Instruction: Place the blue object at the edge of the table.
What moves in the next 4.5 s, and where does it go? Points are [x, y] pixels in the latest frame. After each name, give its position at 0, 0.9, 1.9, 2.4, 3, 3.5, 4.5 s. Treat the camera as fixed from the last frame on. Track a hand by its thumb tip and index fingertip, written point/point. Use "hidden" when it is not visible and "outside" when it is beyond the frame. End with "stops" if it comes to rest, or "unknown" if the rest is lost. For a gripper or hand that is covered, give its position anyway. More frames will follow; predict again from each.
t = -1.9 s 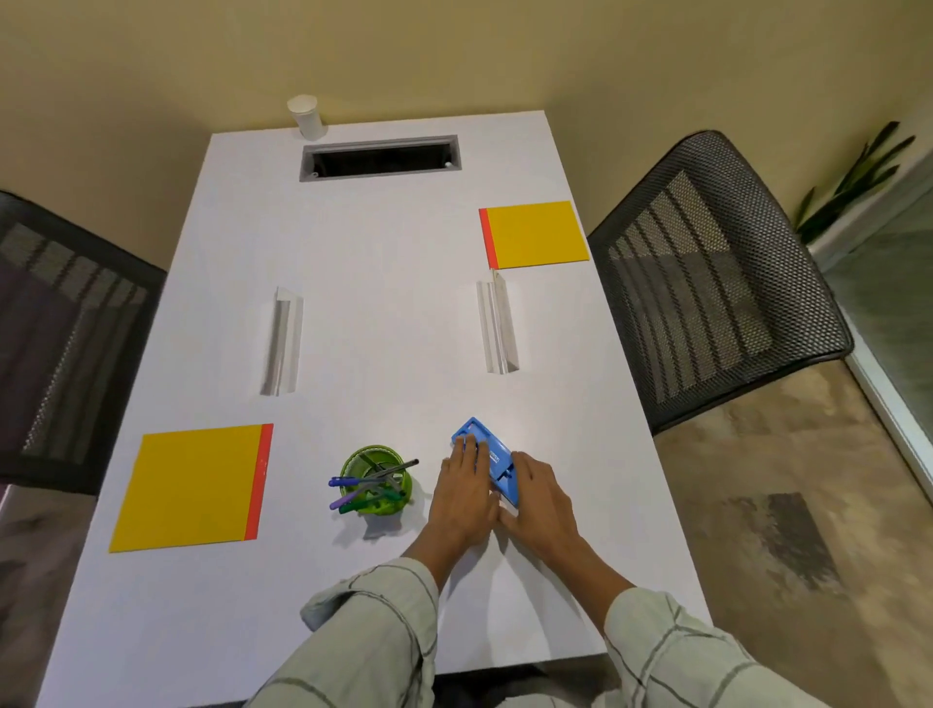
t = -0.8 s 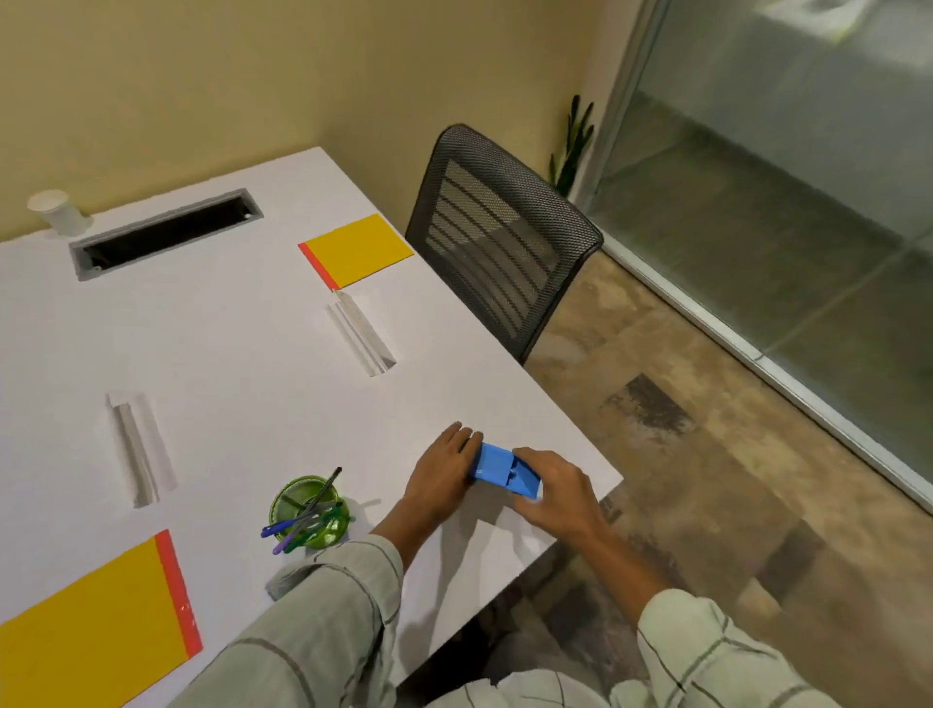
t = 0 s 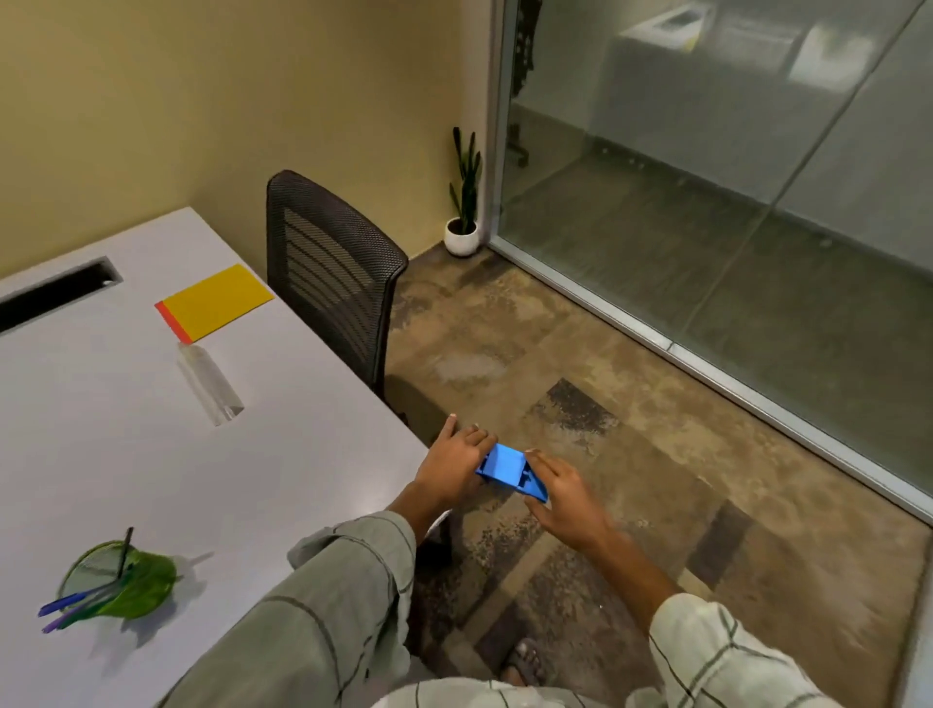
blue whiteboard eraser: [504, 466] [544, 293] [403, 184] [306, 181] [184, 195] [87, 221] outside
left hand: [485, 475]/[493, 432] [531, 297]/[531, 268] [400, 189]/[384, 174] [306, 186]/[286, 175] [189, 188]/[148, 188] [98, 211]/[59, 226] outside
right hand: [526, 497]/[530, 452] [559, 298]/[551, 273] [417, 177]/[395, 164] [320, 170]/[297, 162] [202, 184]/[173, 180] [105, 207]/[82, 207] outside

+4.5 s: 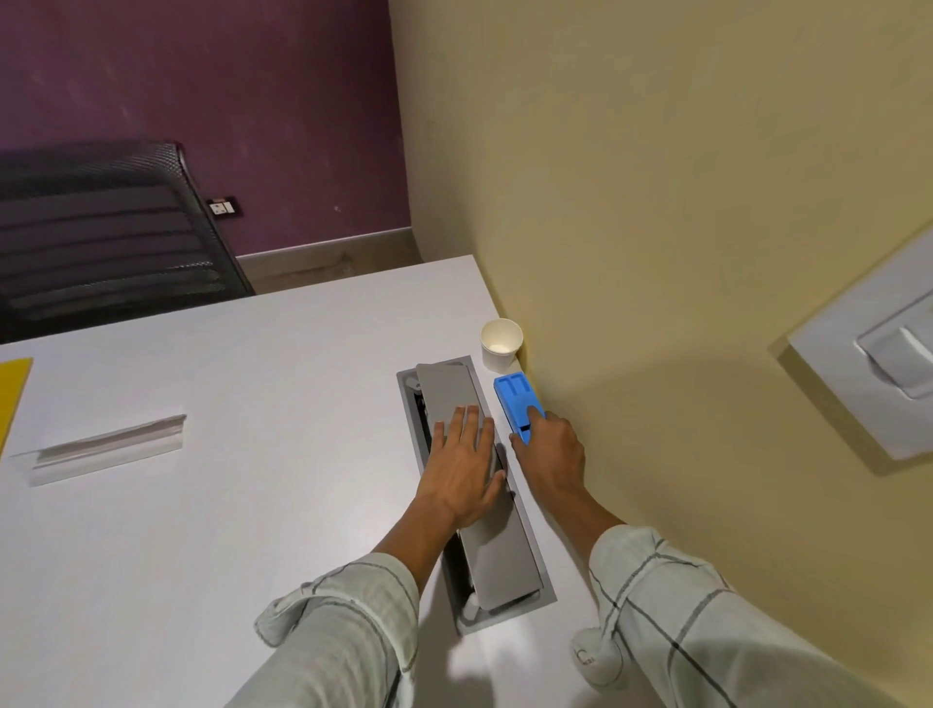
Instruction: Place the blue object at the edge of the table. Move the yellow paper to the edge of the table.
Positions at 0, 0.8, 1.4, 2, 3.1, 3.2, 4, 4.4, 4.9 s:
left hand: [506, 465]/[488, 412] [504, 471]/[484, 420] [506, 471]/[484, 417] [456, 536]/[427, 479] outside outside outside outside outside
right hand: [513, 433]/[535, 414] [511, 466]/[514, 413] [516, 467]/[517, 415] [457, 497]/[465, 442] outside outside outside outside outside

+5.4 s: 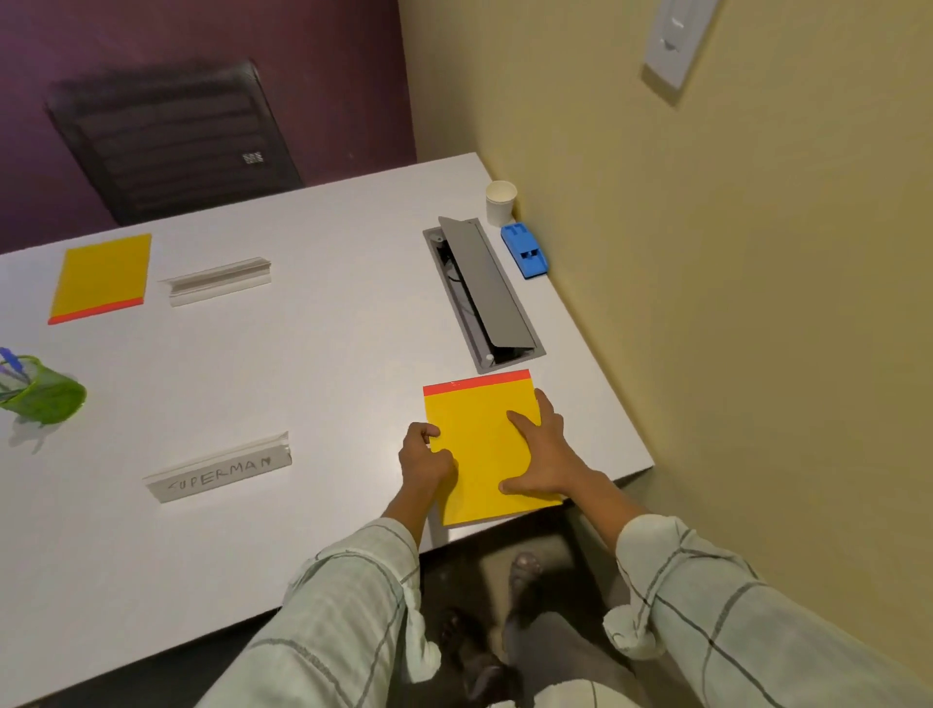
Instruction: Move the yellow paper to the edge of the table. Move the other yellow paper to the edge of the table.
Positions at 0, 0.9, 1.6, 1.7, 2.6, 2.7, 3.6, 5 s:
yellow notepad with red strip: [491, 445] [578, 434] [575, 425] [575, 425] [575, 425] [576, 425] [577, 426] [548, 400]
left hand: [450, 463]/[442, 436] [588, 509]/[539, 416] [595, 494]/[554, 418] [595, 493]/[555, 416] [598, 495]/[563, 416] [600, 494]/[564, 416] [602, 495]/[565, 417] [72, 612]/outside
right hand: [503, 488]/[516, 410] [613, 497]/[588, 403] [615, 485]/[592, 406] [616, 486]/[592, 407] [621, 489]/[594, 409] [623, 489]/[595, 409] [618, 486]/[591, 407] [127, 571]/[105, 502]

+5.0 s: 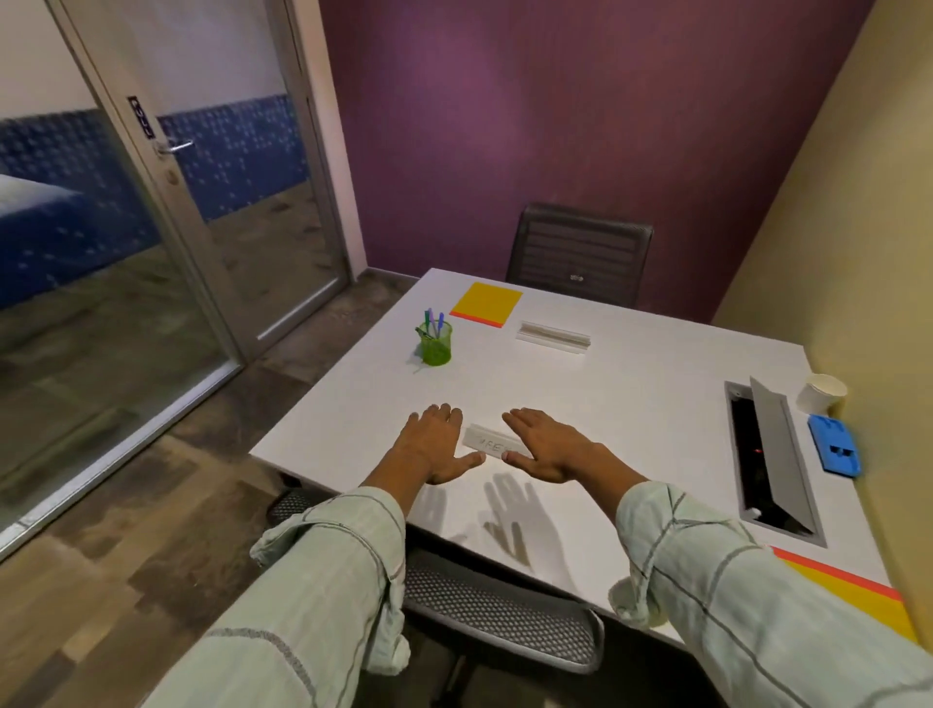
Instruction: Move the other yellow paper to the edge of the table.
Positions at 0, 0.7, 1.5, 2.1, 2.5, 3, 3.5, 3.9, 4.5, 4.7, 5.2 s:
left hand: [475, 450]/[448, 408] [309, 406]/[296, 380] [290, 344]/[303, 327] [309, 303]/[329, 292] [368, 270]/[385, 263] [425, 261]/[446, 259] [460, 279]/[482, 283] [482, 293]/[505, 298] [483, 295]/[507, 303] [481, 293]/[507, 303] [503, 296]/[509, 301]
right hand: [499, 452]/[501, 410] [338, 404]/[349, 374] [308, 349]/[336, 335] [327, 313]/[356, 305] [376, 280]/[402, 276] [425, 272]/[448, 274] [455, 289]/[473, 301] [465, 302]/[479, 318] [465, 300]/[468, 317] [468, 301]/[467, 316] [466, 301]/[458, 315]

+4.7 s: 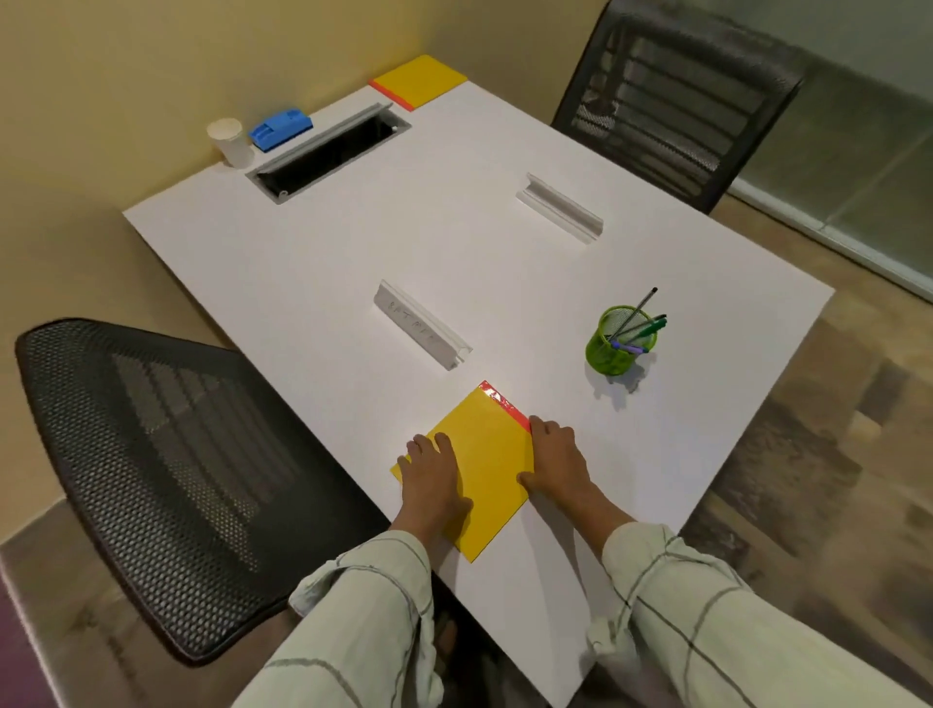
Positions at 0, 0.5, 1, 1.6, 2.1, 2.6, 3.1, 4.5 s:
yellow notepad with red strip: [471, 470] [480, 474] [476, 474] [484, 427] [429, 349] [205, 268] [75, 206] [153, 189]
left hand: [472, 506]/[438, 441] [438, 460]/[432, 444] [444, 454]/[438, 447] [439, 412]/[425, 413] [410, 430]/[354, 299] [152, 375]/[152, 230] [12, 290]/[7, 182] [93, 214]/[135, 159]
right hand: [513, 478]/[533, 426] [518, 479]/[550, 431] [519, 477]/[554, 433] [529, 439]/[531, 429] [472, 346]/[487, 325] [261, 269]/[312, 243] [116, 198]/[165, 170] [168, 206]/[208, 202]

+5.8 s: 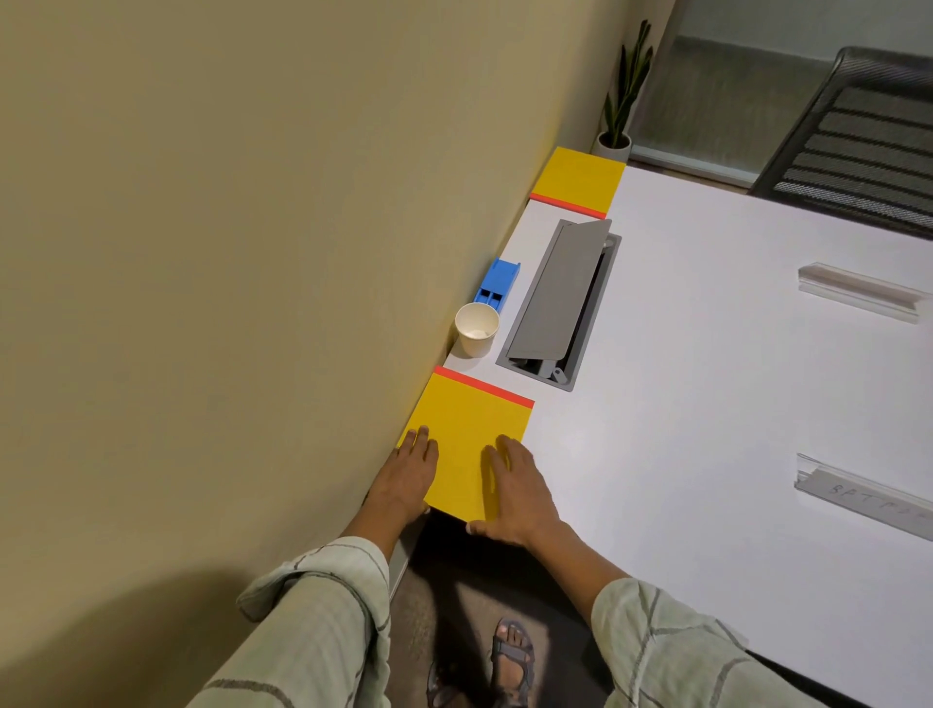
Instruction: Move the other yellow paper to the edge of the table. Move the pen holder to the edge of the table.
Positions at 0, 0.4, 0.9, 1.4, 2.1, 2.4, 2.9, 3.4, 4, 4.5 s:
yellow notepad with red strip: [464, 442] [461, 440] [461, 438] [455, 414] stops
left hand: [427, 500]/[431, 431] [427, 495]/[428, 428] [418, 491]/[427, 430] [443, 507]/[449, 443] [723, 569]/[712, 482] outside outside outside outside outside
right hand: [464, 527]/[490, 445] [464, 524]/[482, 447] [468, 526]/[482, 449] [465, 532]/[495, 448] [757, 574]/[802, 499] outside outside outside outside outside

